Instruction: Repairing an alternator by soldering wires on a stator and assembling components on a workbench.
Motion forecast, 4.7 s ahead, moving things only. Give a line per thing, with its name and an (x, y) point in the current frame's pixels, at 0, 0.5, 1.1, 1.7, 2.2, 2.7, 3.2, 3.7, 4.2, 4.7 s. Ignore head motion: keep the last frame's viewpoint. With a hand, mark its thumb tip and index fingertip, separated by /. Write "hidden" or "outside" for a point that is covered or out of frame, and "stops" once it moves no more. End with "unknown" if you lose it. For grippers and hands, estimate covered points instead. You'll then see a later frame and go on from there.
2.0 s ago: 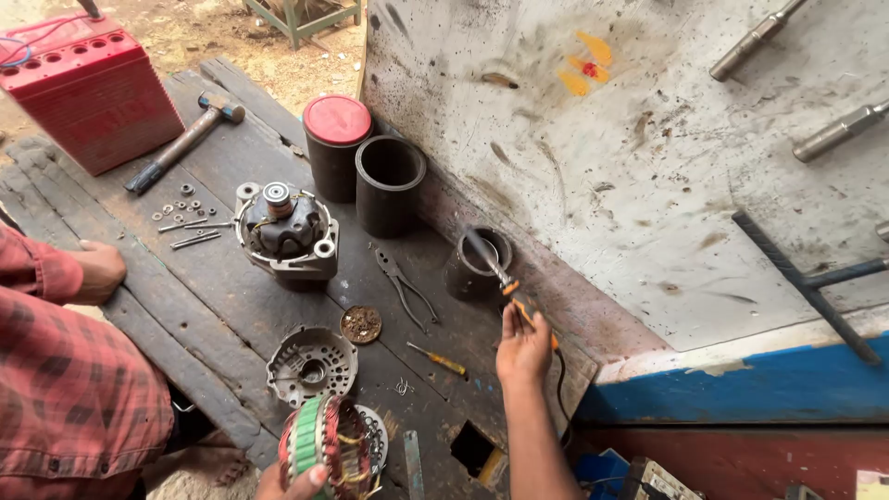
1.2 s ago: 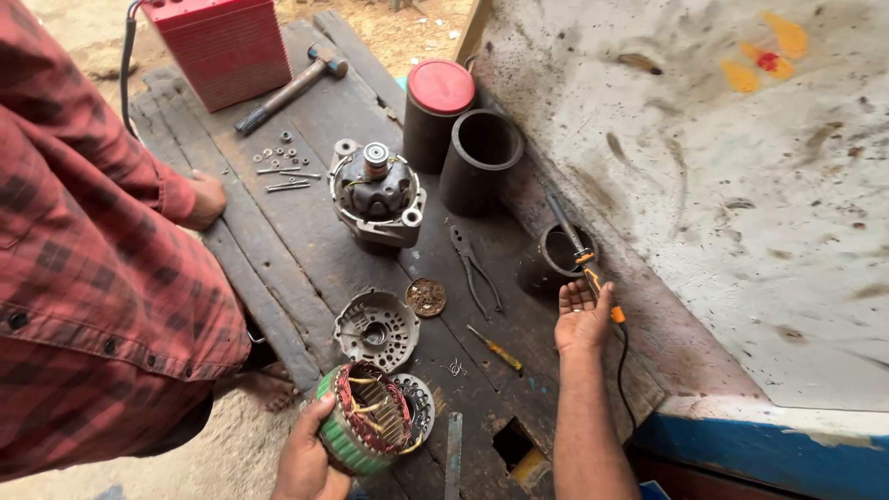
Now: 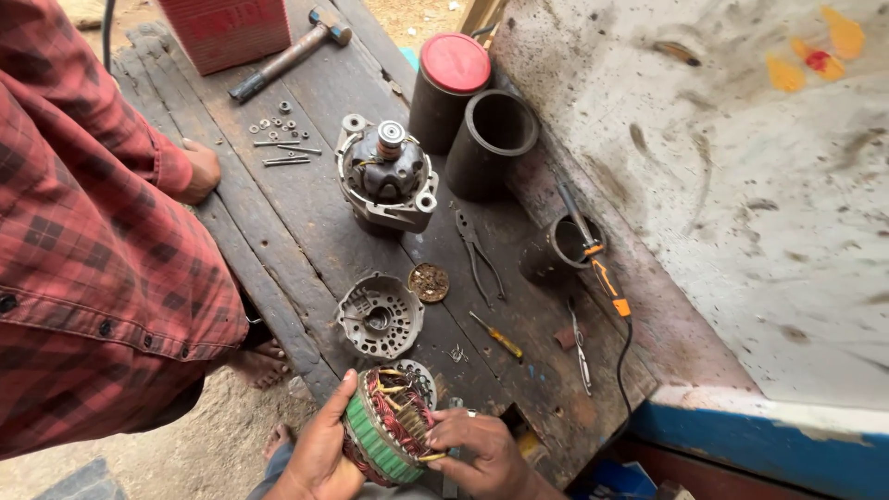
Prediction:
green stator ring with copper windings: (389, 426) (381, 434) (378, 445) (382, 428) (385, 412) (398, 393) (402, 384) (407, 404) (412, 428) (409, 425)
left hand: (351, 372)/(397, 379) (399, 452)/(400, 403) (399, 488)/(400, 418) (400, 499)/(404, 436) (410, 472)/(417, 443) (419, 447)/(417, 420) (415, 421)/(409, 360) (408, 411)/(414, 366) (420, 431)/(428, 394) (416, 439)/(424, 388)
right hand: (434, 465)/(437, 448) (423, 469)/(421, 457) (427, 490)/(423, 465) (442, 466)/(436, 441) (418, 445)/(418, 426) (435, 424)/(439, 420) (494, 385)/(494, 375) (436, 444)/(444, 402) (454, 446)/(434, 430) (455, 451)/(450, 430)

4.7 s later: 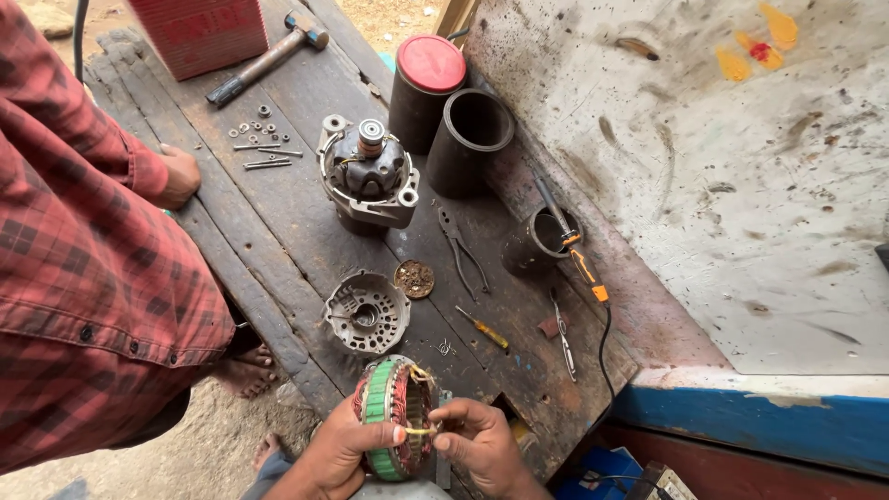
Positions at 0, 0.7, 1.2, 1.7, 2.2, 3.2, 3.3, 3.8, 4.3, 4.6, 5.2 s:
green stator ring with copper windings: (394, 417) (389, 417) (379, 391) (379, 393) (377, 389) (400, 421) (404, 420) (407, 440) (408, 447) (410, 451) (410, 458)
left hand: (401, 428)/(408, 380) (404, 444)/(405, 399) (407, 443)/(407, 420) (414, 443)/(410, 417) (410, 442)/(410, 415) (340, 400)/(391, 387) (343, 406)/(389, 390) (368, 392)/(385, 415) (375, 397)/(380, 436) (379, 396)/(380, 436) (392, 430)/(422, 424)
right hand: (440, 439)/(435, 419) (430, 444)/(432, 420) (436, 423)/(427, 427) (430, 428)/(428, 428) (437, 421)/(430, 423) (448, 417)/(449, 356) (433, 422)/(429, 369) (449, 418)/(429, 375) (417, 410)/(415, 394) (416, 410)/(414, 393) (437, 443)/(427, 410)

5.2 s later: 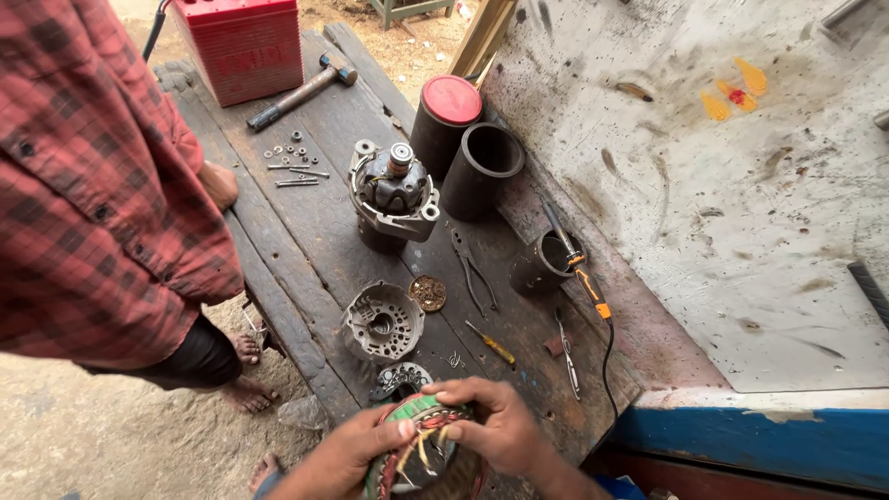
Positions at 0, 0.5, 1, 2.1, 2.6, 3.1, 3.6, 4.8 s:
green stator ring with copper windings: (424, 449) (414, 410) (405, 426) (400, 430) (398, 429) (398, 428) (397, 430) (390, 433)
left hand: (409, 420)/(434, 421) (415, 430)/(429, 404) (400, 412)/(422, 408) (408, 421)/(423, 418) (406, 417)/(418, 414) (408, 420)/(419, 414) (395, 407)/(412, 409) (392, 425)/(406, 413)
right hand: (451, 433)/(441, 404) (465, 395)/(454, 361) (450, 444)/(426, 423) (436, 436)/(435, 435) (441, 441)/(434, 438) (449, 420)/(436, 420) (441, 449)/(439, 437) (430, 452)/(434, 439)

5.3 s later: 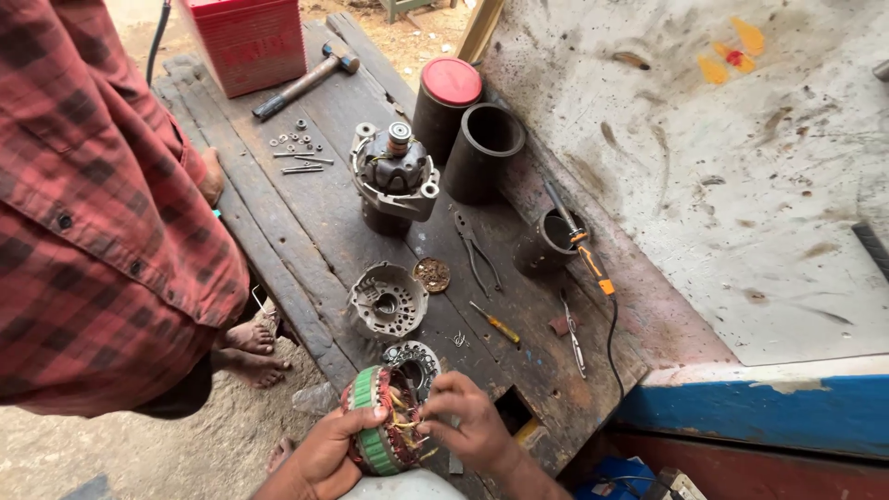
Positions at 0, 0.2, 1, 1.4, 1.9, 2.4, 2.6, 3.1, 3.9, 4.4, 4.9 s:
green stator ring with copper windings: (382, 419) (367, 409) (341, 414) (351, 425) (350, 436) (342, 433) (341, 429) (338, 426) (342, 427) (347, 432) (353, 434)
dark metal pliers: (469, 243) (469, 243) (497, 264) (436, 414) (429, 427) (431, 426) (424, 424) (425, 424) (434, 447) (432, 428) (425, 428)
left hand: (379, 411)/(396, 398) (360, 403)/(371, 380) (325, 404)/(345, 390) (344, 413)/(368, 406) (345, 422)/(369, 418) (336, 417)/(362, 412) (334, 415)/(359, 405) (330, 413)/(360, 401) (341, 441)/(366, 412) (338, 430)/(369, 407) (342, 425)/(368, 410)
right hand: (419, 431)/(425, 418) (470, 333)/(476, 335) (494, 303)/(492, 301) (474, 400)/(451, 385) (466, 412)/(443, 395) (465, 423)/(462, 409) (475, 412)/(448, 391) (466, 418)/(450, 397) (483, 459)/(473, 445) (491, 423)/(461, 397) (477, 427)/(453, 399)

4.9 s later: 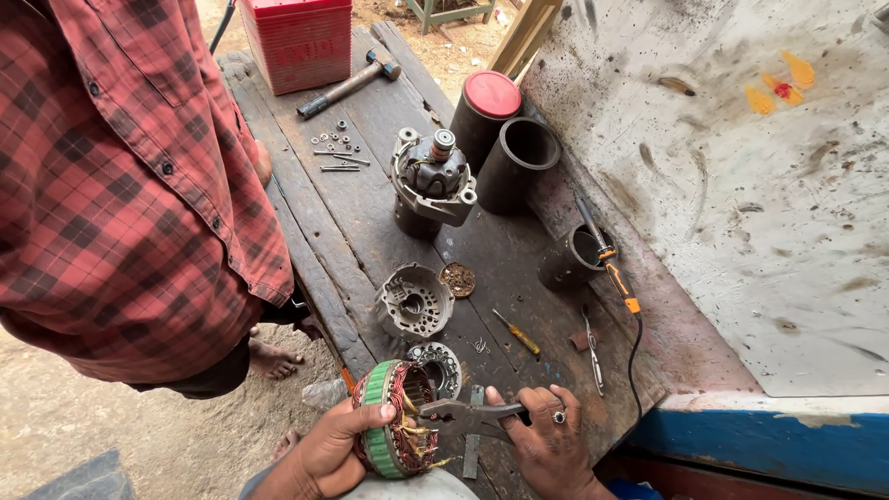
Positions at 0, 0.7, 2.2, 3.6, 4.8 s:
green stator ring with copper windings: (396, 418) (394, 418) (386, 408) (354, 392) (377, 382)
dark metal pliers: (469, 417) (475, 413) (467, 422) (450, 422) (472, 419)
left hand: (389, 407)/(410, 397) (395, 412)/(414, 400) (385, 412)/(411, 389) (354, 391)/(389, 382) (374, 373)/(396, 365)
right hand: (512, 422)/(492, 392) (520, 415)/(497, 384) (529, 435)/(499, 402) (486, 463)/(479, 418) (487, 463)/(481, 452)

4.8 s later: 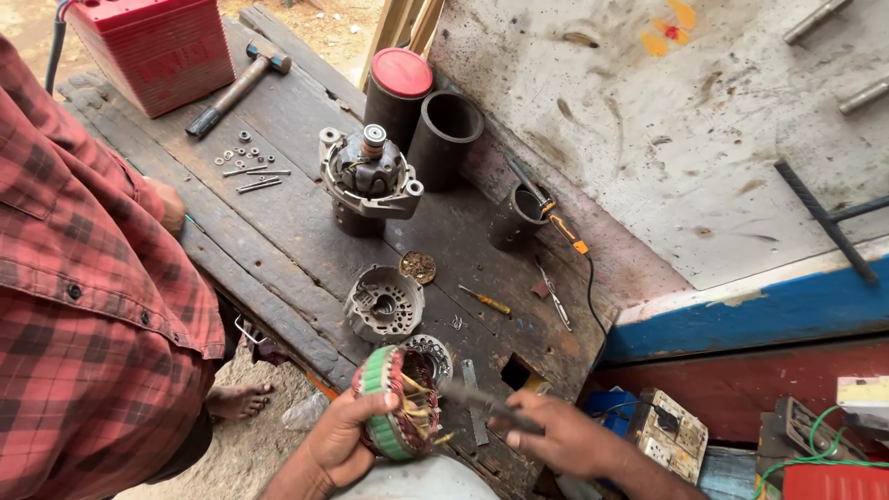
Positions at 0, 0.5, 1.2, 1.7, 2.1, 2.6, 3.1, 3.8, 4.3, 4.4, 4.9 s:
green stator ring with copper windings: (396, 403) (387, 392) (376, 381) (470, 338) (441, 357) (448, 374) (447, 366) (454, 369) (403, 366) (410, 371) (403, 373)
dark metal pliers: (486, 404) (493, 264) (481, 253) (481, 253) (481, 253) (481, 253) (481, 253) (481, 253) (481, 253) (488, 253) (478, 245)
right hand: (509, 437)/(499, 428) (500, 295)/(498, 286) (460, 321)/(441, 307) (463, 371)/(486, 334) (421, 421)/(436, 394) (474, 387)/(475, 353) (467, 372)/(466, 345) (500, 355)/(483, 346) (499, 312)/(505, 309) (494, 294)/(503, 287) (483, 269)/(491, 266)

